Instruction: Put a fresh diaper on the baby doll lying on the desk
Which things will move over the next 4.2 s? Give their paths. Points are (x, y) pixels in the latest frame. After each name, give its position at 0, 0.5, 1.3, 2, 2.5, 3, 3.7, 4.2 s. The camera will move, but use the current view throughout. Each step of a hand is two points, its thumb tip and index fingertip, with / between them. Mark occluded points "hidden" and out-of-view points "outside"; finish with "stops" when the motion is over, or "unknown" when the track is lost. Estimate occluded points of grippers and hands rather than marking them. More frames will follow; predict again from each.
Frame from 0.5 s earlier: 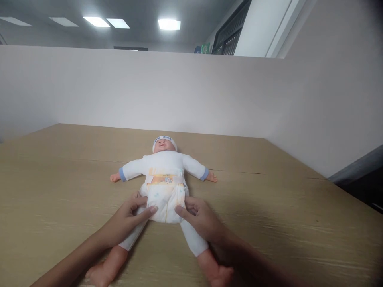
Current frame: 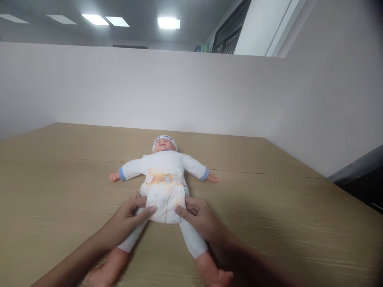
left hand: (156, 207)/(159, 210) (156, 206)/(155, 216) (158, 220)/(164, 210) (157, 220)/(158, 219) (160, 214)/(163, 204) (160, 203)/(164, 199) (156, 194)/(152, 210) (158, 203)/(156, 213)
right hand: (175, 207)/(170, 210) (174, 206)/(179, 217) (171, 233)/(174, 220) (171, 227)/(173, 228) (175, 212)/(169, 206) (179, 198)/(172, 188) (181, 195)/(171, 195) (183, 193)/(182, 206)

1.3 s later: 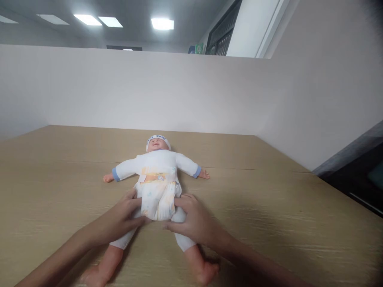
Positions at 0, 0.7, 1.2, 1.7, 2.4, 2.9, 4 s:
left hand: (150, 217)/(157, 207) (150, 217)/(152, 216) (152, 211)/(156, 202) (152, 200)/(157, 197) (148, 192)/(145, 208) (150, 200)/(149, 210) (135, 186)/(133, 197)
right hand: (163, 229)/(166, 216) (163, 223)/(165, 224) (167, 208)/(162, 203) (170, 195)/(164, 186) (171, 192)/(164, 192) (174, 189)/(174, 203) (187, 190)/(189, 195)

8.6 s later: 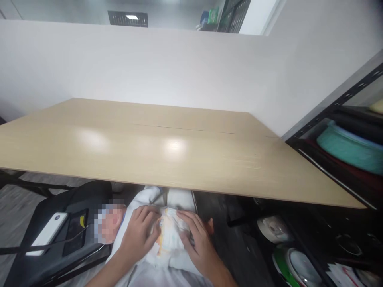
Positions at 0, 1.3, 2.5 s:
left hand: (157, 222)/(161, 221) (150, 219)/(157, 213) (152, 217)/(152, 212)
right hand: (182, 231)/(176, 215) (153, 237)/(155, 231) (135, 281)/(143, 282)

